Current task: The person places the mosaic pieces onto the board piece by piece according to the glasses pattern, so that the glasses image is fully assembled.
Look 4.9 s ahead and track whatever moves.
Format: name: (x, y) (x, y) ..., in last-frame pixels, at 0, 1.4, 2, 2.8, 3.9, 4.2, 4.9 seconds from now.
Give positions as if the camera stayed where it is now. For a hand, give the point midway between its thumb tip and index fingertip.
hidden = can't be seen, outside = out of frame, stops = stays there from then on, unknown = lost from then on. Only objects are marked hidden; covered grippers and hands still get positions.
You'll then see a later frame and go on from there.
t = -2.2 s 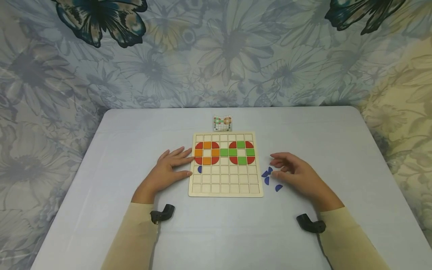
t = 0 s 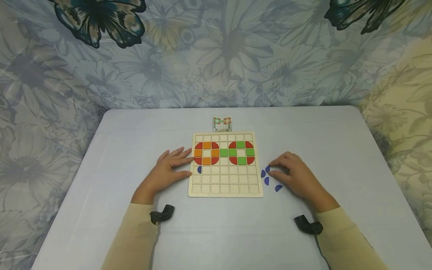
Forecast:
blue semicircle mosaic piece: (268, 169) (267, 167) (233, 174) (198, 178) stops
right hand: (276, 171) (275, 169) (241, 177) (203, 179) (203, 180) (207, 177) (242, 159)

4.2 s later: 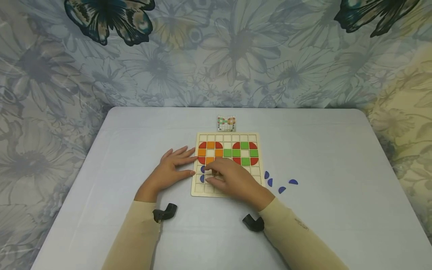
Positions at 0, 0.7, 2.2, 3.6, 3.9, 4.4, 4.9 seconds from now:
right hand: (211, 177) (247, 160) (273, 177) (279, 173) stops

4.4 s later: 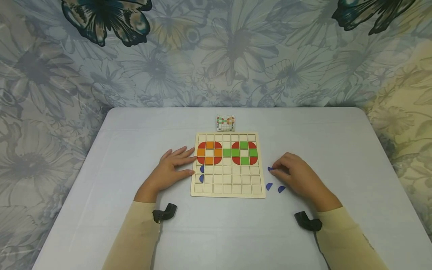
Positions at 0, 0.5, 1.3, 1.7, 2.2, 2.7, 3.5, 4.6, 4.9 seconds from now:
blue semicircle mosaic piece: (270, 169) (269, 168) (240, 179) (217, 183) (207, 186) (206, 186) hidden (208, 186) (208, 186)
right hand: (279, 172) (277, 172) (247, 183) (224, 186) (214, 190) (214, 189) (209, 181) (270, 153) (289, 154)

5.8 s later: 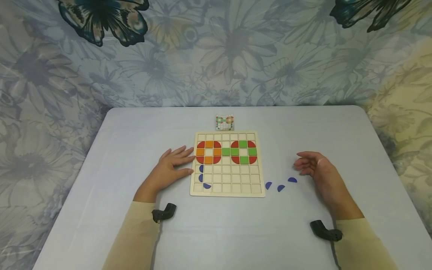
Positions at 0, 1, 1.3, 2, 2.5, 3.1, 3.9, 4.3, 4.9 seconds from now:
blue semicircle mosaic piece: (292, 179) (292, 178) (290, 178) (281, 172) (264, 169) (255, 169) stops
right hand: (312, 158) (302, 180) (300, 180) (288, 173) (273, 168) (264, 169) (262, 174) (263, 173) (277, 158)

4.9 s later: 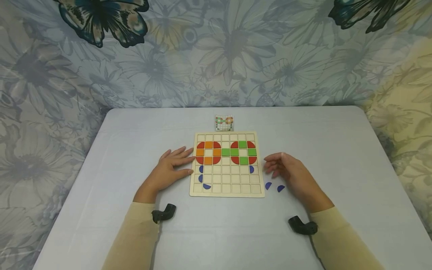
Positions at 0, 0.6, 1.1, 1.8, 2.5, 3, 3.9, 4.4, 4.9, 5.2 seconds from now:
blue semicircle mosaic piece: (268, 185) (268, 185) (267, 185) (271, 185) (273, 184) (270, 178) (254, 179) stops
right hand: (277, 158) (277, 174) (272, 185) (275, 186) (280, 186) (275, 181) (264, 176) (263, 180) (262, 181) (268, 170)

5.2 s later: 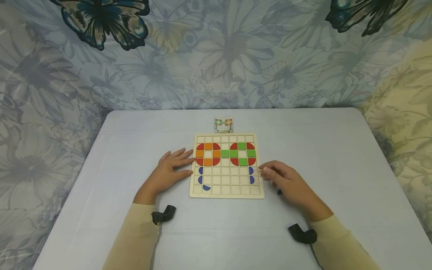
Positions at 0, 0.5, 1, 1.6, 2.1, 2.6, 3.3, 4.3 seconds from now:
blue semicircle mosaic piece: (279, 192) (279, 192) (279, 192) (281, 194) (280, 193) (279, 191) (253, 192) (247, 189)
right hand: (268, 171) (293, 164) (288, 190) (289, 196) (285, 195) (283, 194) (261, 191) (252, 194)

